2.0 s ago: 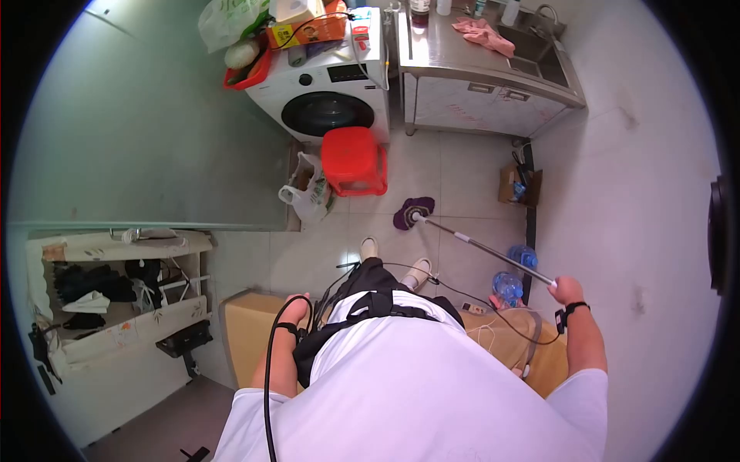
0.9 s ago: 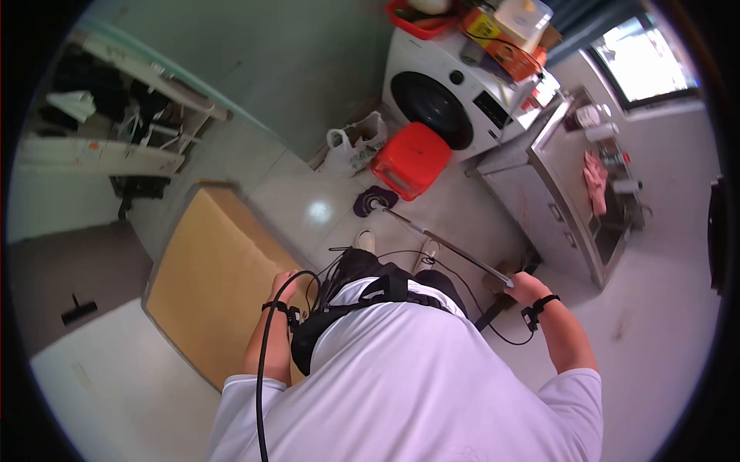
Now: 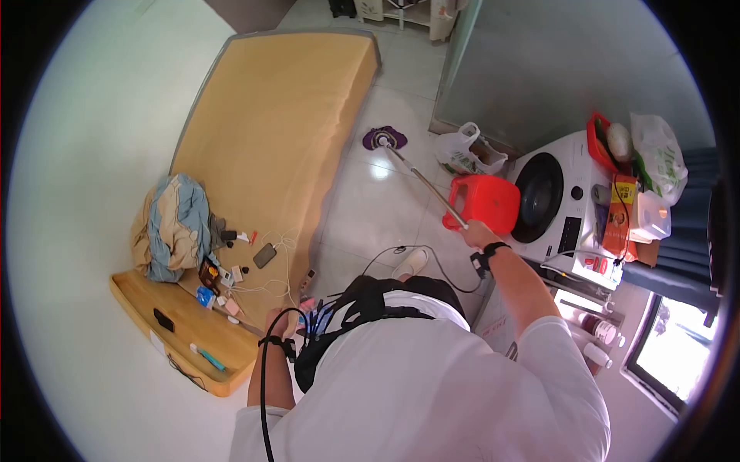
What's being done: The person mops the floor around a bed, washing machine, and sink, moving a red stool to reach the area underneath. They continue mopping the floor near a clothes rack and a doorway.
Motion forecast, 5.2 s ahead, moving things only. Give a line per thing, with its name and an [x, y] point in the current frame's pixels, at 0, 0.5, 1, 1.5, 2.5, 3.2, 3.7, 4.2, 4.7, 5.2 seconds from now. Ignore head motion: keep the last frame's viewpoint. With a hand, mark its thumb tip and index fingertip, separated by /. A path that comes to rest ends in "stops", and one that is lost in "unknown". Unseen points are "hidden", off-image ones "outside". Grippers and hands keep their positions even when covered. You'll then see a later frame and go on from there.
mop with purple head and metal pole: [384, 141] [367, 189] [405, 268] [389, 248] [354, 249] [365, 274] [308, 245] [334, 279] [385, 300] [303, 296]
left hand: [288, 306]/[288, 314] [274, 334]/[274, 339] [280, 339]/[282, 342] [289, 356]/[289, 359] [302, 377]/[305, 382] [296, 376]/[299, 377] [298, 390]/[304, 396] [310, 393]/[314, 396] [307, 389]/[311, 394] [305, 389]/[310, 394]
right hand: [462, 230]/[470, 232] [452, 311]/[463, 309] [491, 401]/[499, 407] [485, 357]/[496, 357] [482, 340]/[493, 338] [501, 348]/[514, 346] [406, 292]/[420, 288] [487, 330]/[499, 324] [538, 345]/[550, 341] [439, 313]/[451, 305]

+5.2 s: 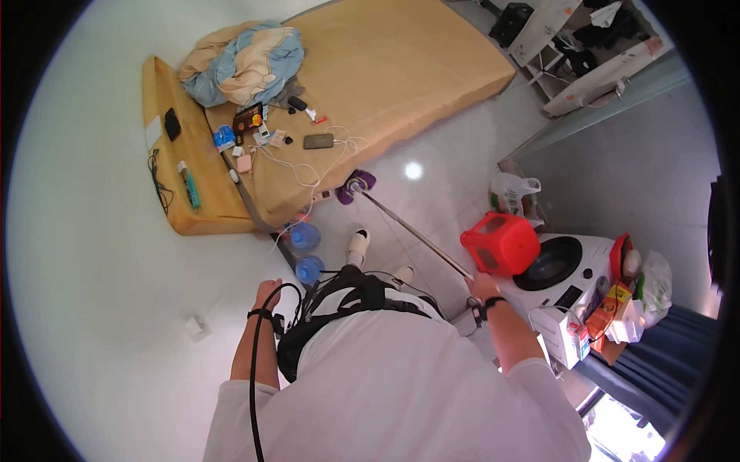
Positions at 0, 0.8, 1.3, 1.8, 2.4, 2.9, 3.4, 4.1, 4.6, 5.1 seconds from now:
mop with purple head and metal pole: [355, 187] [428, 229] [452, 232] [456, 142] [459, 160] [478, 206] [517, 146] [515, 131] [493, 144] [525, 107]
left hand: [281, 278]/[278, 289] [297, 269]/[292, 277] [321, 240]/[312, 246] [304, 227]/[297, 234] [322, 145]/[314, 152] [365, 121]/[352, 126] [360, 126]/[347, 132] [344, 120]/[334, 125] [379, 70]/[369, 77] [375, 72]/[367, 76]
right hand: [469, 279]/[478, 281] [500, 374]/[504, 382] [482, 376]/[481, 384] [490, 257]/[489, 271] [470, 321]/[466, 333] [441, 353]/[432, 365] [496, 257]/[491, 272] [490, 253]/[486, 265] [453, 264]/[450, 277] [511, 189]/[506, 203]

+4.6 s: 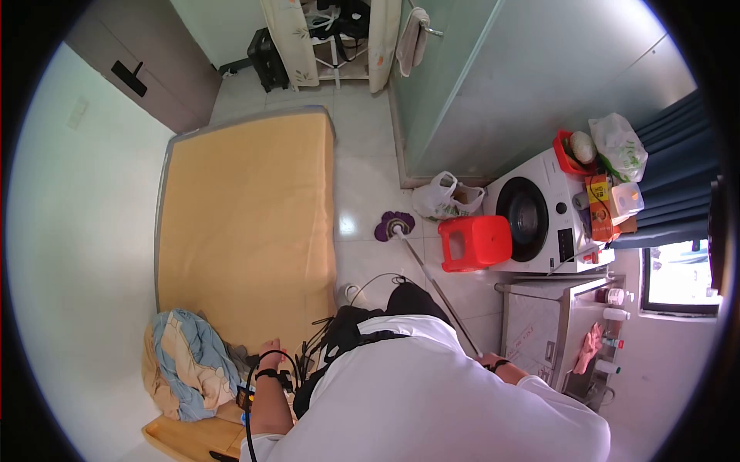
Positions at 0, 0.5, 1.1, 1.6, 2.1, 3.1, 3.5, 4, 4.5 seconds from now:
mop with purple head and metal pole: [397, 229] [381, 167] [378, 88] [370, 89] [371, 155] [348, 87] [350, 112] [361, 174] [345, 153]
left hand: [280, 339]/[283, 347] [273, 324]/[272, 329] [269, 268]/[269, 284] [266, 294]/[266, 308] [260, 245]/[258, 258] [258, 279]/[257, 294] [262, 279]/[260, 292] [262, 254]/[259, 268] [259, 270]/[256, 282]
right hand: [476, 359]/[482, 363] [456, 269]/[463, 280] [429, 158]/[433, 160] [413, 183]/[417, 186] [471, 273]/[479, 278] [402, 149]/[409, 158] [427, 210]/[435, 212] [496, 256]/[502, 259] [440, 242]/[450, 246]

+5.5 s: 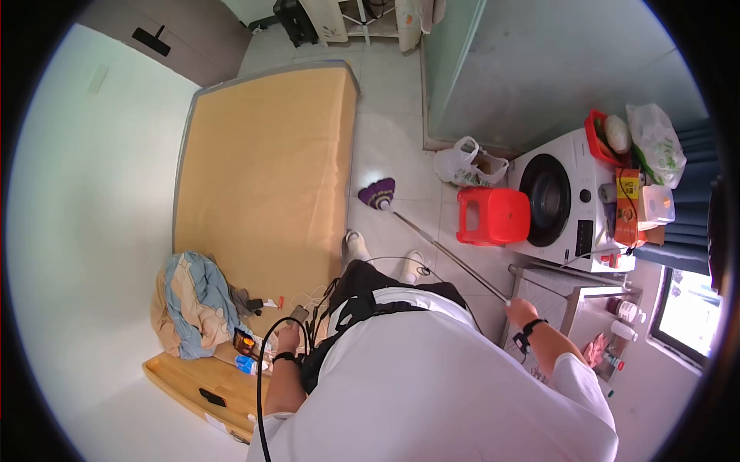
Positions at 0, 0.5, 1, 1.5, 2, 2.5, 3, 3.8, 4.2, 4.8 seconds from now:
mop with purple head and metal pole: [382, 201] [378, 215] [336, 206] [339, 243] [393, 294] [419, 290] [412, 246] [469, 314] [465, 307] [399, 259]
left hand: [298, 324]/[298, 328] [288, 321]/[290, 325] [281, 344]/[282, 347] [284, 332]/[287, 333] [308, 352]/[306, 354] [308, 359]/[307, 362] [299, 357]/[296, 359] [319, 356]/[314, 356] [317, 357]/[311, 359] [310, 387]/[307, 389]
right hand: [508, 308]/[515, 307] [488, 330]/[497, 330] [422, 306]/[436, 324] [444, 349]/[456, 351] [507, 397]/[516, 396] [491, 406]/[496, 408] [471, 335]/[475, 338] [506, 432]/[510, 434] [509, 414]/[513, 417] [456, 340]/[462, 347]

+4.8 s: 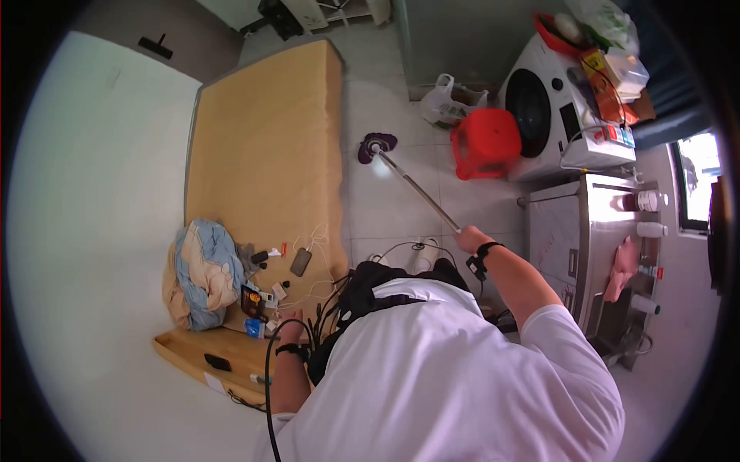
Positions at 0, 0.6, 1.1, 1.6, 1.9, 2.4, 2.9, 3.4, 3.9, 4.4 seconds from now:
mop with purple head and metal pole: [376, 148] [336, 207] [366, 230] [445, 235] [432, 225] [346, 188] [349, 183] [422, 218] [407, 158] [370, 91]
left hand: [302, 309]/[301, 317] [296, 329]/[296, 332] [296, 309]/[296, 314] [297, 298]/[297, 303] [298, 301]/[296, 305] [292, 309]/[291, 316] [289, 311]/[290, 316] [294, 305]/[293, 307] [293, 287]/[293, 294] [293, 256]/[294, 264]
right hand: [456, 233]/[466, 244] [462, 285]/[476, 287] [526, 286]/[539, 286] [576, 315]/[587, 317] [568, 300]/[580, 302] [472, 254]/[485, 256] [476, 274]/[488, 277] [512, 354]/[521, 363] [495, 283]/[505, 290] [440, 169]/[454, 179]

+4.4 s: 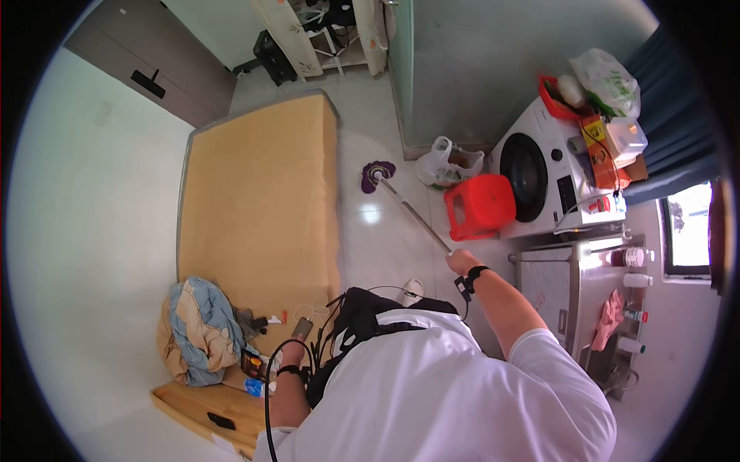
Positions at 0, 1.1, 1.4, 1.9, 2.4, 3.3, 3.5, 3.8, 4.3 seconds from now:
mop with purple head and metal pole: [378, 176] [329, 91] [328, 68] [318, 40] [289, 33] [247, 52] [234, 46] [239, 58] [261, 51]
left hand: [301, 337]/[301, 342] [250, 199]/[250, 211] [257, 218]/[259, 223] [269, 161]/[274, 171] [281, 151]/[279, 161] [277, 105]/[287, 107] [292, 93]/[301, 99] [292, 95]/[302, 93] [279, 112]/[286, 113]
right hand: [446, 259]/[458, 267] [377, 144]/[379, 152] [378, 108]/[381, 113] [363, 64]/[372, 68] [339, 38]/[345, 39] [299, 41]/[299, 41] [276, 35]/[278, 35] [299, 36]/[303, 34] outside

